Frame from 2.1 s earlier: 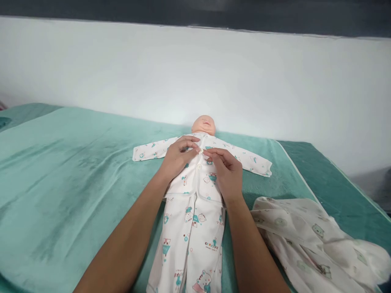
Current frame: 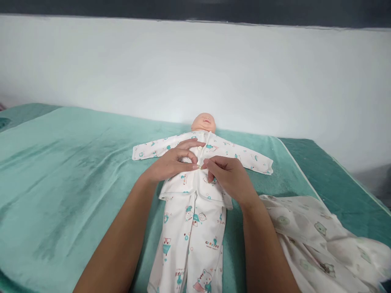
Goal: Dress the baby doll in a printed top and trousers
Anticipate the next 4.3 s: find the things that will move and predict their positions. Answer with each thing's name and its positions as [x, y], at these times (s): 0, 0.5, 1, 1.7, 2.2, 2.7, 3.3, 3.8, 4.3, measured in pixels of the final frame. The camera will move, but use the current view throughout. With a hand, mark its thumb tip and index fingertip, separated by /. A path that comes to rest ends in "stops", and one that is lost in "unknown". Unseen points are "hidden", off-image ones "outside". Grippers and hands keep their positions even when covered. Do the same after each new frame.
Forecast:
left hand: [199, 167]/[196, 169] [196, 168]/[195, 170] [196, 167]/[196, 169] [196, 165]/[197, 168] [199, 168]/[204, 165] [188, 157]/[188, 155] [179, 148]/[175, 153] [151, 143]/[153, 139] [177, 146]/[184, 138]
right hand: [206, 160]/[204, 174] [204, 163]/[209, 177] [205, 159]/[209, 175] [202, 163]/[203, 177] [201, 157]/[210, 168] [221, 152]/[224, 161] [242, 154]/[240, 163] [239, 151]/[237, 155] [243, 149]/[237, 143]

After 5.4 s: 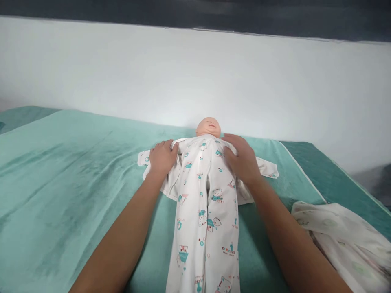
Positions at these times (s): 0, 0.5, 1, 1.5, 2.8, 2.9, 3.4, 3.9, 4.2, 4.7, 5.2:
baby doll: [207, 150] [210, 151] [208, 153] [224, 155] [216, 152] [216, 152] [209, 149] [197, 147] [189, 146] [185, 147] [194, 153]
white top with teal print: [206, 168] [180, 171] [177, 172] [188, 174] [213, 171] [213, 171] [247, 177] [243, 175] [238, 176] [242, 179] [232, 179]
left hand: [176, 144]/[173, 140] [169, 145]/[170, 149] [168, 145]/[170, 150] [166, 150]/[167, 152] [180, 155]/[189, 141] [198, 151]/[208, 144] [239, 159]/[238, 155] [226, 151]/[228, 146] [215, 144]/[218, 140] [215, 148]/[218, 140] [235, 153]/[235, 150]
right hand: [227, 146]/[221, 138] [190, 153]/[185, 147] [177, 151]/[177, 152] [196, 140]/[197, 139] [238, 154]/[235, 146] [237, 153]/[235, 147] [247, 153]/[243, 148] [252, 156]/[245, 151] [255, 159]/[247, 152] [256, 152]/[255, 148] [245, 150]/[240, 144]

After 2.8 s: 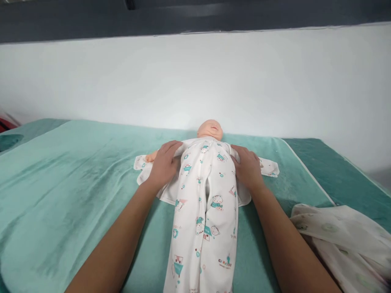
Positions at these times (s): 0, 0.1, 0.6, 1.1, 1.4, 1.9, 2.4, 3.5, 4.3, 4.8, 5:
baby doll: [208, 153] [208, 153] [206, 151] [193, 149] [184, 148] [180, 150] [190, 155] [192, 154] stops
white top with teal print: [206, 173] [206, 173] [240, 179] [237, 176] [231, 178] [232, 180] [224, 180] stops
white trousers with teal print: [203, 216] [203, 216] [203, 216] [203, 216] [203, 216] [203, 216] [203, 216] [183, 225] [186, 231] [188, 233] [188, 239]
left hand: [172, 158]/[181, 144] [188, 154]/[199, 146] [233, 160]/[233, 156] [220, 152]/[223, 147] [207, 146]/[211, 141] [207, 149]/[211, 141] [228, 154]/[229, 150] [185, 148]/[182, 152] [177, 151]/[171, 163] [171, 184]/[164, 183] [169, 188]/[162, 188]
right hand: [232, 155]/[229, 147] [231, 153]/[229, 147] [242, 153]/[239, 148] [248, 156]/[242, 152] [252, 159]/[244, 153] [251, 152]/[251, 148] [238, 150]/[234, 145] unknown

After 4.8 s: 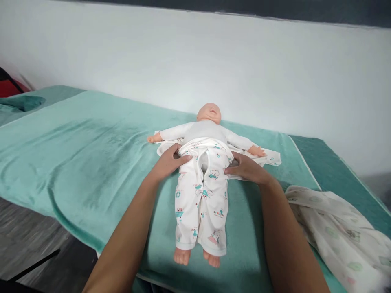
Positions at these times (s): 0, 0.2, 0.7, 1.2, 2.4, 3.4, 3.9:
white trousers with teal print: [202, 194] [202, 198] [206, 189] [206, 197] [208, 206] [207, 213] [213, 246]
left hand: [190, 155]/[183, 155] [190, 158]/[182, 158] [188, 147]/[185, 150] [194, 171]/[187, 161] [188, 187]/[183, 187] [199, 236]/[195, 190] [195, 234]/[194, 211]
right hand: [222, 171]/[221, 161] [220, 169]/[222, 170] [224, 159]/[231, 167] [218, 184]/[218, 165] [219, 194]/[223, 190] [207, 233]/[221, 194] [223, 241]/[233, 230]

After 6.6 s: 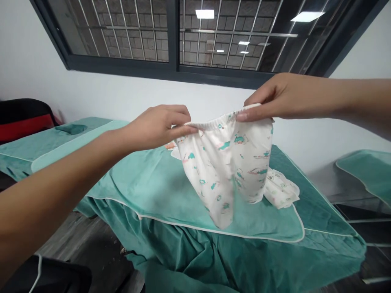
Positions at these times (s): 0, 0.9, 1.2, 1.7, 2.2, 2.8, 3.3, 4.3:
baby doll: [171, 146] [171, 146] [171, 146] [171, 146] [200, 136] [183, 128] [160, 130] [160, 136]
white top with teal print: [220, 157] [220, 157] [220, 157] [220, 157] [220, 157] [220, 157] [220, 157] [202, 155]
white trousers with teal print: [226, 159] [198, 137] [195, 158] [168, 173] [178, 181] [178, 181] [178, 181] [192, 170]
left hand: [197, 130]/[187, 136] [195, 81]/[203, 68] [200, 159]/[196, 152] [180, 153]/[173, 153] [199, 148]/[197, 151] [182, 132]/[183, 138] [155, 132]/[156, 138] [191, 161]/[197, 159]

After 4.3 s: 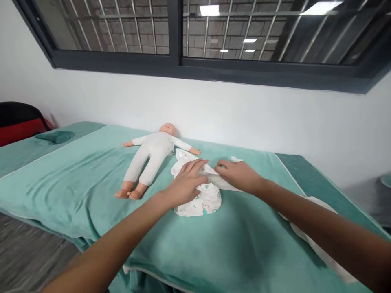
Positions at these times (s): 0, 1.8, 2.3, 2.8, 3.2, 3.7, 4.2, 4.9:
white top with teal print: [211, 173] outside hidden hidden hidden hidden hidden hidden
white trousers with teal print: [199, 199] outside hidden hidden hidden hidden hidden hidden
cream garment with green print: [321, 232] [321, 232] [321, 232] [321, 232] [325, 220] [273, 185] [260, 183] [232, 178]
left hand: [198, 188]/[206, 186] outside unknown
right hand: [224, 173]/[219, 174] [234, 223]/[226, 214] [235, 227]/[230, 221] [296, 239]/[287, 232] [302, 224]/[309, 211] [263, 184]/[266, 176] [318, 181]/[302, 173] [257, 206]/[254, 188]

